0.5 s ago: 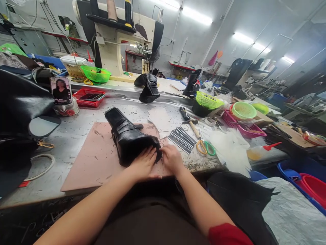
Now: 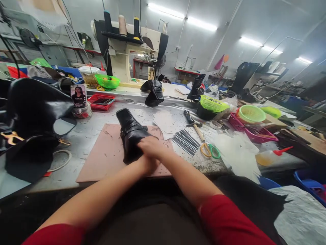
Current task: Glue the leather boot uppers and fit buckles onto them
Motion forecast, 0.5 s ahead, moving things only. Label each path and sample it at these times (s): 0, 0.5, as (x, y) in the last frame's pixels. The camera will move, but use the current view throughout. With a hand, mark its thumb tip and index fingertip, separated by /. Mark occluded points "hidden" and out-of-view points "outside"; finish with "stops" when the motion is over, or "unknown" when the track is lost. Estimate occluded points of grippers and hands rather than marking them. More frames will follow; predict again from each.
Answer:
black leather boot upper: (133, 136) (146, 141)
right hand: (146, 148)/(140, 148) (154, 150)/(150, 146)

